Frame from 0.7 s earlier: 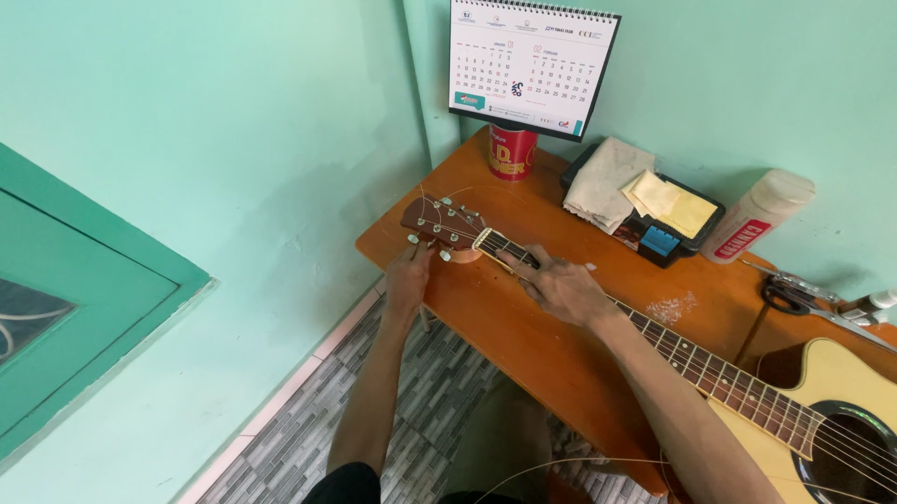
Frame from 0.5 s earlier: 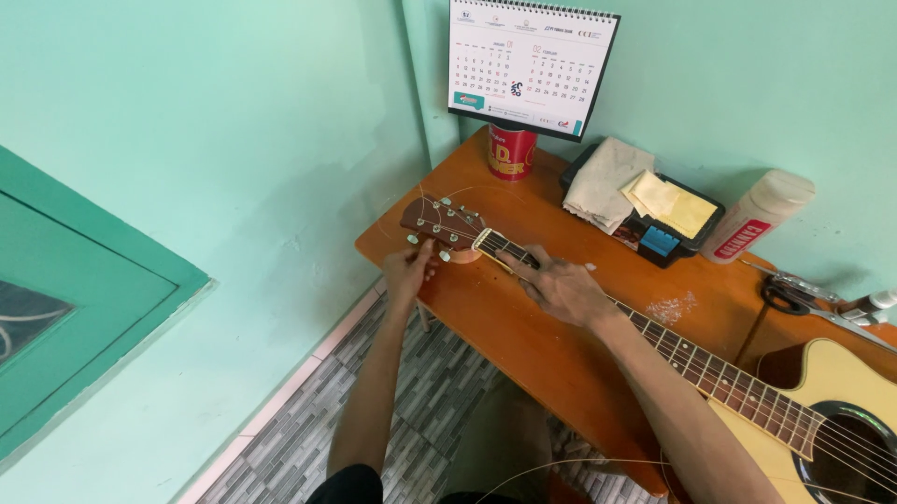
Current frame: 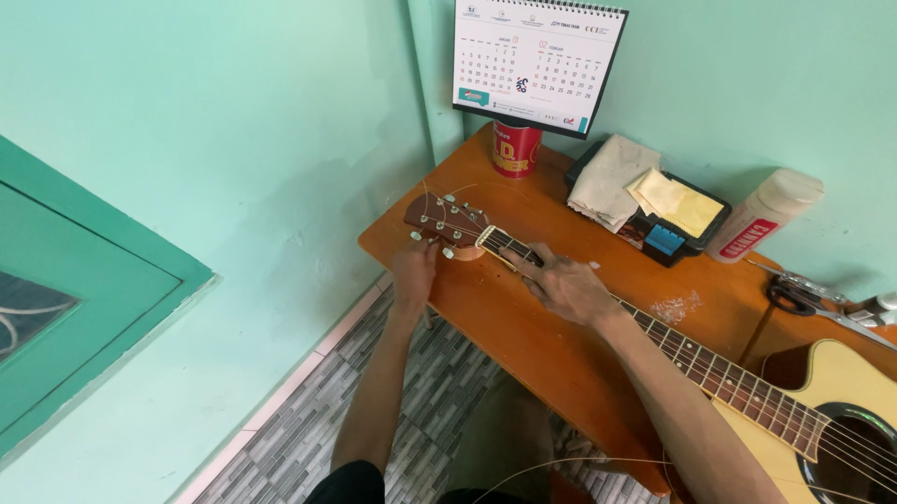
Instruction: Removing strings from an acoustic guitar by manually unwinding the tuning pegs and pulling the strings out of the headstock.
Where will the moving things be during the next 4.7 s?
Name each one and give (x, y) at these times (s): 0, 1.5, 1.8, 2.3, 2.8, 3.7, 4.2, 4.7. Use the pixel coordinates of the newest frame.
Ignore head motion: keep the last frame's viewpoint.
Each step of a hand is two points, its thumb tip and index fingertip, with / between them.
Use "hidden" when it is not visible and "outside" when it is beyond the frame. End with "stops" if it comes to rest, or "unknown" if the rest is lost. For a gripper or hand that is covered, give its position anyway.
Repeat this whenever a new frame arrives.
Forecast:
left hand: (437, 236)/(435, 249) (434, 240)/(437, 244) (436, 240)/(437, 246) (436, 234)/(436, 251) (432, 264)/(430, 238) (437, 248)/(431, 252) (432, 240)/(440, 250) (435, 240)/(434, 259)

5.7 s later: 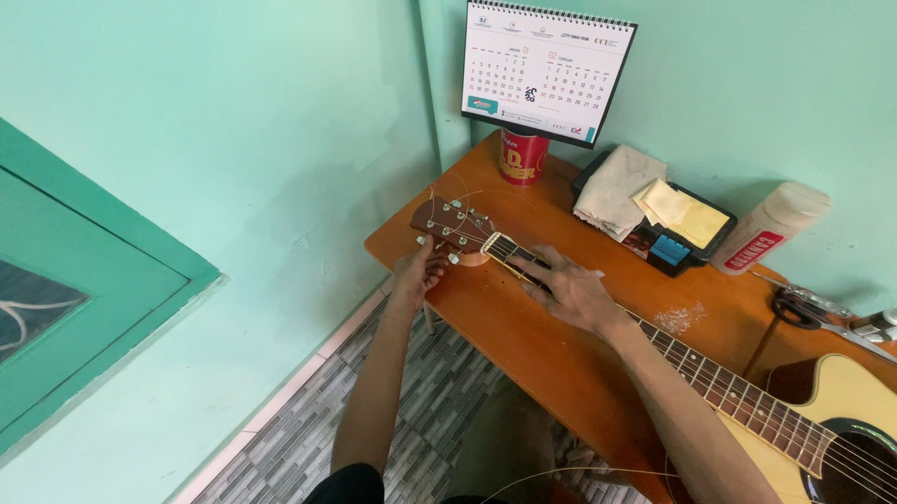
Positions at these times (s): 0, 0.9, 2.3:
right hand: (526, 285)/(511, 263) (527, 277)/(531, 276) (534, 272)/(539, 281)

